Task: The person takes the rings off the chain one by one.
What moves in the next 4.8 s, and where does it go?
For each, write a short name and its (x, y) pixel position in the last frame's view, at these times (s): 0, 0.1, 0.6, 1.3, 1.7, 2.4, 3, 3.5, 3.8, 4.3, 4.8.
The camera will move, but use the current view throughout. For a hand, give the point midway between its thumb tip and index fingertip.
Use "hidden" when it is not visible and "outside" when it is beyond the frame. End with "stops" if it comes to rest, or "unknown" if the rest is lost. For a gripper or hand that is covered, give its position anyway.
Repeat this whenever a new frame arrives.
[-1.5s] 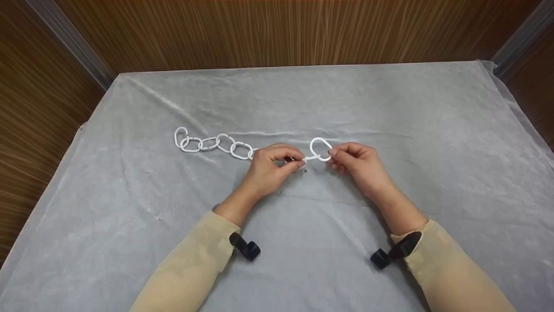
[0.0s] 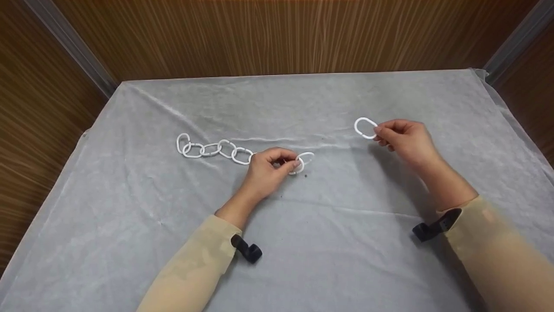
white oval plastic ring: (366, 128) (373, 128) (385, 133) stops
right hand: (380, 129) (386, 128) (399, 131) (399, 133) (398, 133) (396, 127) (367, 126) (342, 137) (333, 147) (327, 155) (323, 160)

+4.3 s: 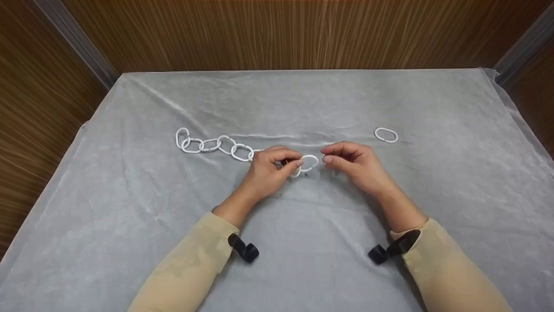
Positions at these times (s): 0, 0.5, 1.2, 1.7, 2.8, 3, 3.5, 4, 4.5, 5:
left hand: (307, 158) (310, 160) (309, 164) (310, 164) (300, 155) (302, 157) (300, 159) (300, 160) (298, 153) (295, 148)
right hand: (328, 154) (325, 159) (321, 164) (321, 165) (326, 159) stops

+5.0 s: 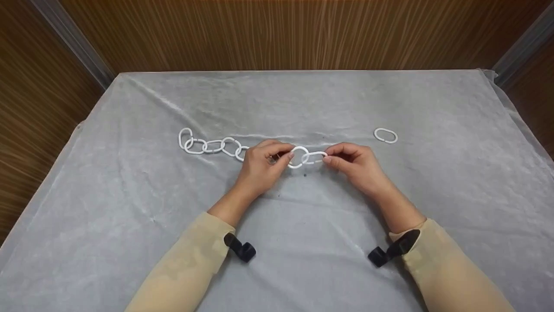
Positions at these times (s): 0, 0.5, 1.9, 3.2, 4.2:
right hand: (329, 157) (326, 160) (322, 166) stops

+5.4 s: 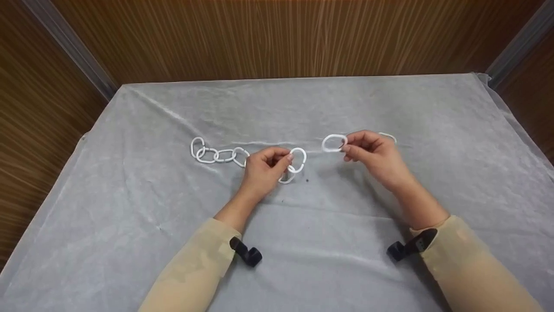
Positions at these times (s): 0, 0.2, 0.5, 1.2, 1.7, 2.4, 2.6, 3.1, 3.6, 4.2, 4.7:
white oval plastic ring: (334, 143) (352, 132) (383, 120) (410, 124) (407, 132) stops
right hand: (349, 144) (366, 134) (396, 123) (422, 127) (419, 134) (418, 134) (419, 133) (422, 131) (415, 117) (356, 125) (326, 143)

